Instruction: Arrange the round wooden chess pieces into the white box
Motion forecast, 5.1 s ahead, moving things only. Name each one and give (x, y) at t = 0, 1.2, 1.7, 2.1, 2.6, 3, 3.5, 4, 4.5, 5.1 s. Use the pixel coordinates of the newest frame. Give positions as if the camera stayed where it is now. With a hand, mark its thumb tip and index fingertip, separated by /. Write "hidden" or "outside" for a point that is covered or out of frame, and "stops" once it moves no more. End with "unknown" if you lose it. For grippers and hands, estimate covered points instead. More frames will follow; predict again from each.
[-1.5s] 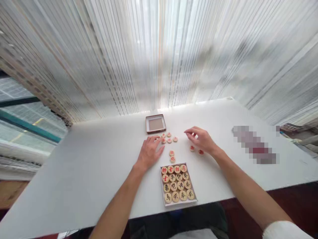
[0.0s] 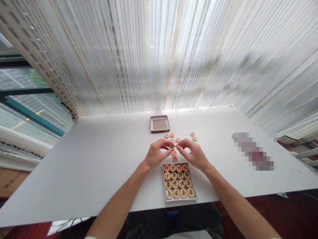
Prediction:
round wooden chess piece with red character: (172, 145) (176, 150) (176, 150) (176, 150) (175, 149) (176, 150) (181, 148) (176, 174) (175, 178) (175, 177)
left hand: (174, 150)/(174, 144) (176, 153)/(177, 148) (177, 154)/(177, 149) (176, 153)/(177, 148) (175, 153)/(177, 147) (172, 151)/(175, 150) (173, 160)/(172, 159) (174, 163)/(172, 162) stops
right hand: (178, 147)/(177, 147) (178, 151)/(179, 152) (178, 150)/(180, 152) (178, 152)/(177, 148) (178, 154)/(174, 150) (179, 152)/(175, 151) (182, 148)/(179, 147) (180, 176)/(177, 176) (178, 180)/(175, 182) (176, 178)/(174, 180)

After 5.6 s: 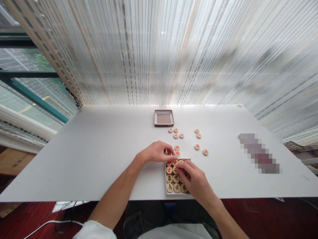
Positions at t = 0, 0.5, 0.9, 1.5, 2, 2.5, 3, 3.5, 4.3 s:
left hand: (176, 159)/(174, 158) (177, 157)/(174, 157) (174, 149)/(172, 151) (169, 144)/(168, 146) (171, 144)/(170, 146) (171, 145)/(170, 146) (171, 145)/(170, 146) (171, 145)/(170, 146) (173, 141)/(173, 143)
right hand: (179, 170)/(175, 170) (186, 158)/(184, 157) (191, 127)/(190, 127) (203, 125)/(202, 125) (182, 138)/(178, 136) (179, 141)/(174, 138) (177, 141)/(177, 141) (178, 140)/(176, 139) (178, 139)/(176, 138)

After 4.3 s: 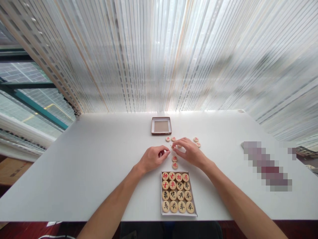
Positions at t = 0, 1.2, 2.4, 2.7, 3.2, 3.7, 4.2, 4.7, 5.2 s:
round wooden chess piece with red character: (174, 147) (172, 146) (185, 145) (187, 167) (184, 187) (180, 187) stops
left hand: (169, 152)/(170, 153) (172, 151)/(171, 146) (176, 164)/(176, 162) (177, 175)/(176, 170) (180, 181)/(177, 174) (180, 180)/(177, 174) (179, 178)/(176, 173) (178, 178)/(176, 173) (179, 183)/(176, 174)
right hand: (175, 150)/(173, 148) (176, 151)/(170, 143) (185, 147)/(185, 145) (192, 171)/(188, 165) (184, 189)/(182, 188) (182, 188)/(178, 186) (181, 193)/(178, 189) (183, 192)/(179, 187) (189, 189)/(184, 182)

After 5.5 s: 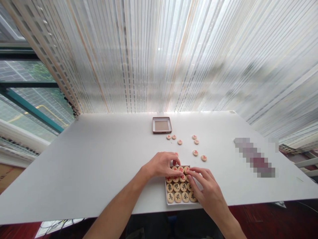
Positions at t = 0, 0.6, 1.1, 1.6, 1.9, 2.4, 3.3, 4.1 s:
round wooden chess piece with red character: (174, 137) (174, 137) (174, 137) (174, 137) (174, 137) (177, 138) (181, 146) (178, 146)
left hand: (183, 176)/(179, 168) (183, 170)/(179, 167) (175, 154)/(175, 156) (173, 152)/(172, 154) (172, 151)/(172, 154) (174, 147)/(174, 150) (175, 146)/(174, 148) (178, 149)/(177, 144)
right hand: (191, 178)/(186, 172) (195, 177)/(191, 172) (192, 155)/(189, 150) (175, 137)/(174, 134) (174, 137)/(174, 137) (178, 141)/(176, 138) (181, 150)/(178, 146) (181, 145)/(175, 142)

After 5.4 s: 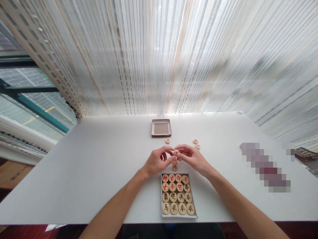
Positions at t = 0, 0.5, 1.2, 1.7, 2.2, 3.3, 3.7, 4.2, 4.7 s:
round wooden chess piece with red character: (176, 153) (184, 152) (195, 179) (196, 180) (192, 184) (187, 187) stops
left hand: (175, 157)/(175, 151) (170, 155)/(172, 154) (183, 179)/(186, 174) (187, 179)/(186, 177) (186, 177)/(185, 176) (186, 177)/(182, 174) (183, 172)/(181, 171) (170, 156)/(170, 158) (169, 157)/(170, 157)
right hand: (178, 154)/(174, 150) (186, 156)/(185, 152) (199, 182)/(196, 175) (199, 183)/(197, 179) (192, 188)/(190, 184) (189, 187)/(188, 190) (186, 190)/(186, 191) (197, 182)/(195, 184) (201, 133)/(201, 134)

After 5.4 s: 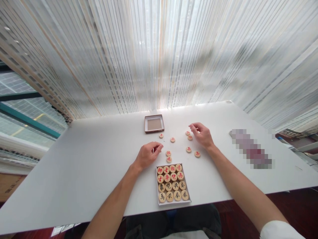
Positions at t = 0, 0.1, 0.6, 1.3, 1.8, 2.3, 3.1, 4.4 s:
left hand: (162, 147)/(163, 149) (161, 146)/(163, 149) (161, 147)/(163, 143) (163, 153)/(170, 153) (166, 155)/(168, 153) (166, 153)/(169, 147) (168, 152)/(170, 146) (172, 157)/(170, 153)
right hand: (191, 126)/(190, 127) (191, 126)/(189, 128) (194, 130)/(196, 132) (177, 149)/(173, 149) (176, 150)/(173, 150) (173, 157)/(174, 161) (175, 153)/(167, 152) (170, 152)/(166, 152)

